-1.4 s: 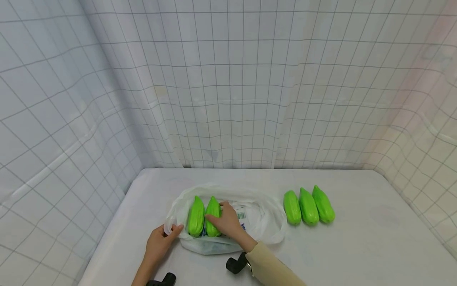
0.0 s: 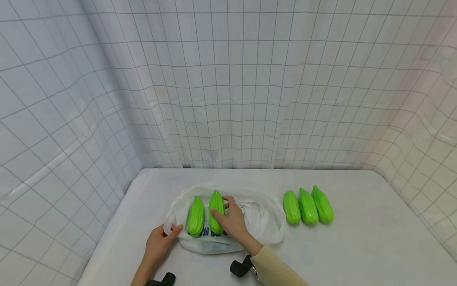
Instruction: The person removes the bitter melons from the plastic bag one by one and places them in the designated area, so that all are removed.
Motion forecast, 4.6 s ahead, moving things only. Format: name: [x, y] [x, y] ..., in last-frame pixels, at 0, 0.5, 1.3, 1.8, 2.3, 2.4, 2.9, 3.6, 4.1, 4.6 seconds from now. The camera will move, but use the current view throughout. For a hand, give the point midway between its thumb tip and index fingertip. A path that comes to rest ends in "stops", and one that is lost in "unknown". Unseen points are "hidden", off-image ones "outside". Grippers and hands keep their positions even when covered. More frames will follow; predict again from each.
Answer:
green bitter melon: [216, 212] [219, 208] [226, 199] [234, 195] [242, 190] [243, 190] [252, 187] [266, 184] [276, 184] [285, 184]
right hand: [209, 202] [212, 199] [220, 192] [228, 188] [236, 184] [237, 183] [246, 180] [259, 177] [270, 177] [279, 177]

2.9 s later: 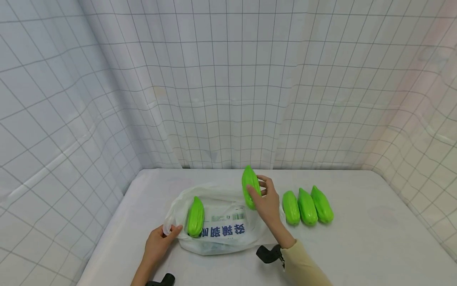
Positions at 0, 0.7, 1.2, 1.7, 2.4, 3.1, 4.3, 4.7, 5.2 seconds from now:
green bitter melon: [251, 188] [265, 184] [276, 184] [284, 184] [299, 185] [316, 186] [336, 190] [338, 195] [337, 200]
right hand: [245, 180] [259, 177] [270, 177] [279, 177] [293, 179] [311, 181] [331, 185] [333, 188] [332, 193]

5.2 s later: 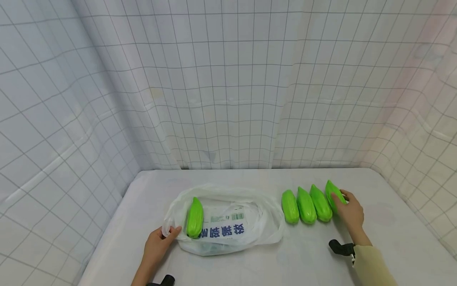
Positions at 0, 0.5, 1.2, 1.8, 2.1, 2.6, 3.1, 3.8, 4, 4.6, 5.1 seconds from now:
right hand: [330, 192] [330, 194] [329, 195] [329, 195] [326, 189] [305, 179] [273, 182] [242, 185] [235, 187] [220, 191] [208, 199]

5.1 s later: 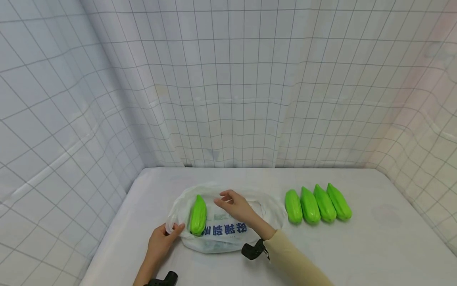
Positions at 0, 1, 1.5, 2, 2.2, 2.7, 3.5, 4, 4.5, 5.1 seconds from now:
green bitter melon: [198, 215] [198, 215] [198, 215] [199, 216] [199, 215] [199, 216] [201, 215] [205, 214] [208, 213] [217, 207]
right hand: [211, 197] [198, 207] [196, 207] [194, 209] [194, 210] [194, 212] [196, 212] [199, 210] [203, 210] [212, 203]

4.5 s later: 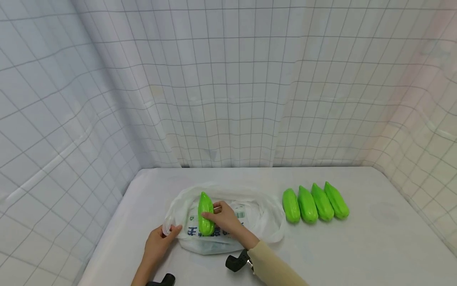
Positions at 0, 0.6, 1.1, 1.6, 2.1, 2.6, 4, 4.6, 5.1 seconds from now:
green bitter melon: [206, 214] [215, 207] [223, 202] [234, 195] [247, 188] [260, 183] [294, 177] [307, 177] [316, 178]
right hand: [200, 210] [209, 203] [217, 196] [229, 188] [242, 183] [256, 178] [291, 172] [303, 174] [312, 174]

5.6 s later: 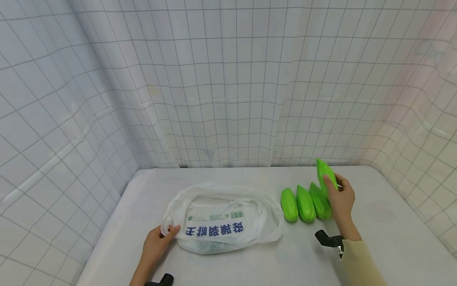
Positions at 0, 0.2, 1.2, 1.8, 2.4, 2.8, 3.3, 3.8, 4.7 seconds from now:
green bitter melon: [326, 178] [331, 180] [345, 186] [346, 192] [346, 194] [345, 194] [347, 195] stops
right hand: [322, 174] [326, 175] [343, 182] [344, 188] [343, 191] [342, 192] [343, 192] [345, 193] [347, 195]

